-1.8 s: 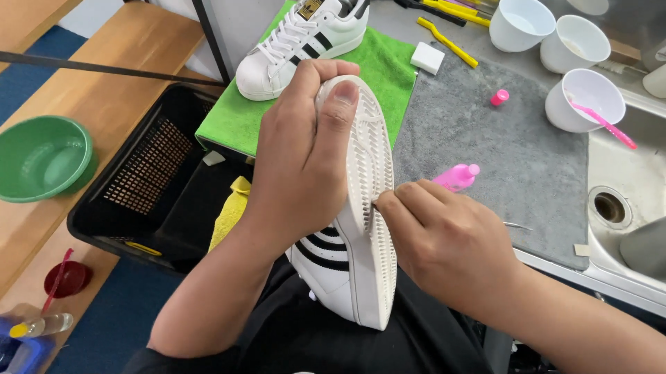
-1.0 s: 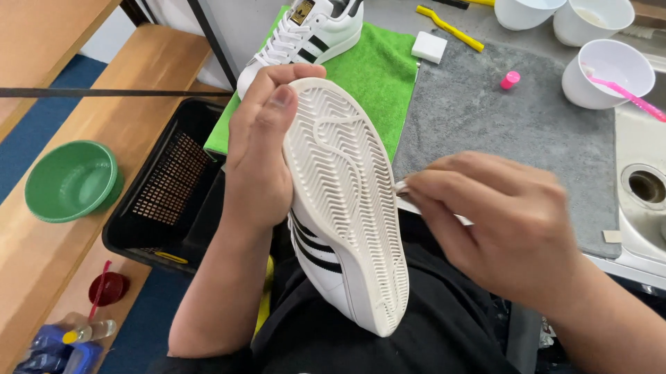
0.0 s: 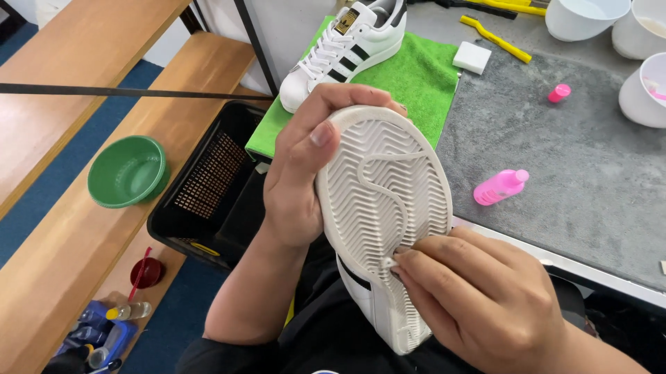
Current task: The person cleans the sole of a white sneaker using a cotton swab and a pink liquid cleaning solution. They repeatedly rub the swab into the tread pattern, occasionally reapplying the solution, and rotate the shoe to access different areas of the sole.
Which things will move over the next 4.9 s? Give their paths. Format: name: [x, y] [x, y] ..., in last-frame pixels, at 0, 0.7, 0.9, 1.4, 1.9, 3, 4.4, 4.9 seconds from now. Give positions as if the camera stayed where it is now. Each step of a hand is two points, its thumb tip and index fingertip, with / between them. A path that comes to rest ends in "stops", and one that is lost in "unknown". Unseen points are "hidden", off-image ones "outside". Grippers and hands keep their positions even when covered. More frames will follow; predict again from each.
white sneaker with black stripes: [383, 218] [389, 221] [388, 220] [385, 217] [387, 217] [357, 221] [254, 51] [280, 152]
white cotton swab: [390, 264] [368, 248] [367, 241] [376, 244] [370, 236] [472, 236] [413, 188] [451, 192]
thin metal pick tool: [545, 240] [515, 248] [502, 239] [511, 240] hidden [502, 253] hidden hidden
left hand: [329, 127]/[380, 104] [350, 119]/[395, 101] [346, 115]/[388, 99] [340, 117]/[383, 99] [350, 110]/[391, 98] [279, 108]/[332, 95] [54, 81]/[15, 20] [182, 53]/[204, 20]
right hand: [400, 271]/[402, 260] [377, 254]/[379, 249] [376, 246]/[383, 243] [385, 248]/[392, 246] [379, 244]/[383, 237] [477, 230]/[481, 234] [413, 174]/[410, 188] [454, 188]/[450, 196]

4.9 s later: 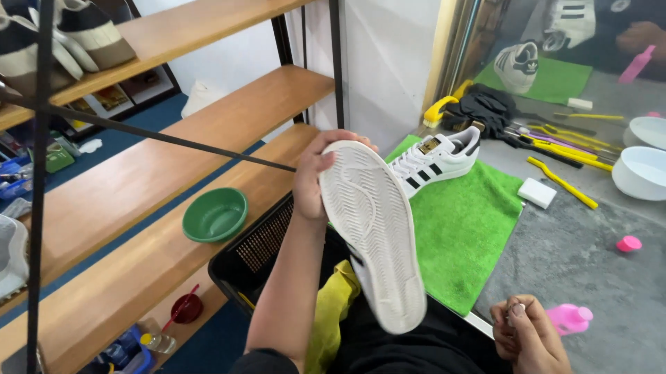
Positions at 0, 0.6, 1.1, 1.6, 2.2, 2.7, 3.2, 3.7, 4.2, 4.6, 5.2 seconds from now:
white sneaker with black stripes: [375, 234] [386, 305] [394, 295] stops
white cotton swab: [510, 310] outside outside outside [497, 368] [493, 365] [469, 282] [459, 320] [460, 325] [465, 314] [478, 312]
left hand: [335, 157]/[353, 140] [422, 247]/[437, 250] [385, 216]/[391, 207] outside/[497, 370] [489, 367]/[492, 358] [485, 358]/[485, 351] [466, 267]/[473, 263] [462, 315]/[473, 310] [469, 311]/[472, 291] [464, 292]/[463, 274] [480, 317]/[491, 303]
right hand: [513, 306]/[509, 313] [532, 371]/outside outside/[523, 373] outside/[501, 358] outside/[496, 364] outside/[492, 371] [514, 318]/[507, 304] [473, 331]/[478, 327] [461, 334]/[461, 324] [460, 335]/[465, 323] [496, 328]/[476, 312]

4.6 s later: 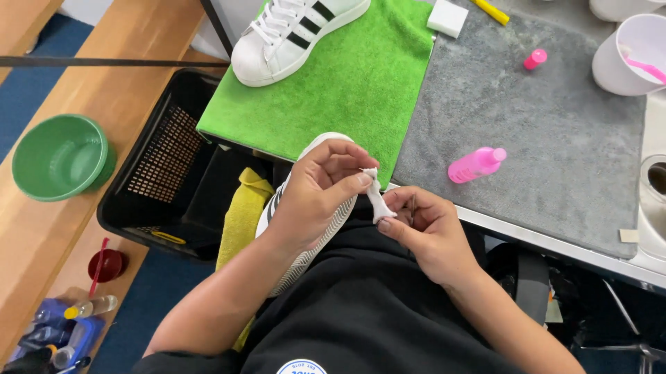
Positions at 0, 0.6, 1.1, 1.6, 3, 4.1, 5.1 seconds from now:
white cotton swab: [378, 199] [390, 195] [394, 195] [406, 151] [439, 159] stops
thin metal pick tool: hidden [403, 196] [463, 190] [520, 183] hidden hidden hidden
left hand: [372, 178]/[368, 155] [391, 204]/[401, 185] [391, 219]/[404, 190] [400, 162]/[413, 141] [419, 146]/[425, 153] stops
right hand: [377, 221]/[380, 207] [411, 202]/[390, 191] [400, 226]/[392, 217] [480, 184]/[497, 177] [490, 186]/[482, 159] [486, 183]/[476, 157] [484, 190]/[478, 167]

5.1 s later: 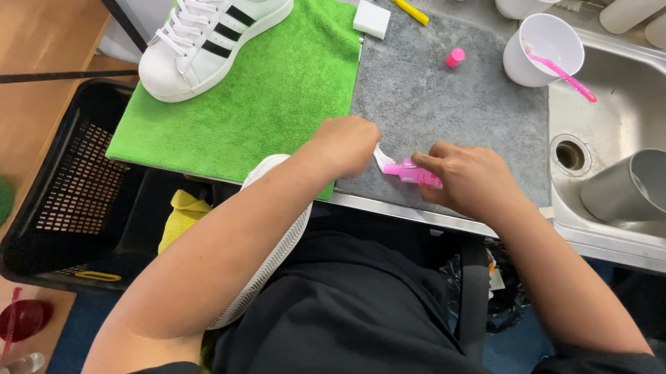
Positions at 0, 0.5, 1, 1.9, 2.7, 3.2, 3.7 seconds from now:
white cotton swab: [382, 159] [383, 161] [385, 163] [331, 128] [374, 187] [375, 204] [368, 204]
pink bottle: [414, 172] [443, 144] [446, 150] stops
left hand: [359, 149]/[363, 154] [362, 144]/[376, 138] [371, 142]/[371, 142] [302, 118]/[298, 113] [346, 179]/[338, 172] [354, 188]/[351, 180] [388, 222]/[389, 184]
right hand: [426, 189]/[418, 167] [444, 160]/[445, 132] [454, 161]/[479, 129] [380, 170]/[374, 168] [440, 235]/[435, 195] [398, 216]/[386, 207] [394, 212]/[389, 231]

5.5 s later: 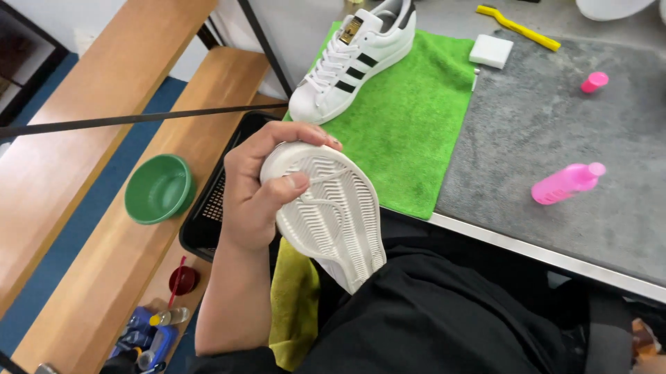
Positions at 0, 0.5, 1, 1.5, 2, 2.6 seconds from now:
white sneaker with black stripes: [328, 213] [324, 228] [328, 216] [375, 215] [388, 223] [384, 223]
white cotton swab: hidden [373, 214] [366, 191] [408, 177] [415, 190] hidden
thin metal pick tool: hidden hidden hidden hidden [573, 219] [554, 214]
left hand: [305, 178]/[321, 144] [295, 199]/[310, 161] [315, 182]/[328, 152] [372, 180]/[380, 150] [396, 192]/[396, 158] [385, 196]/[390, 162]

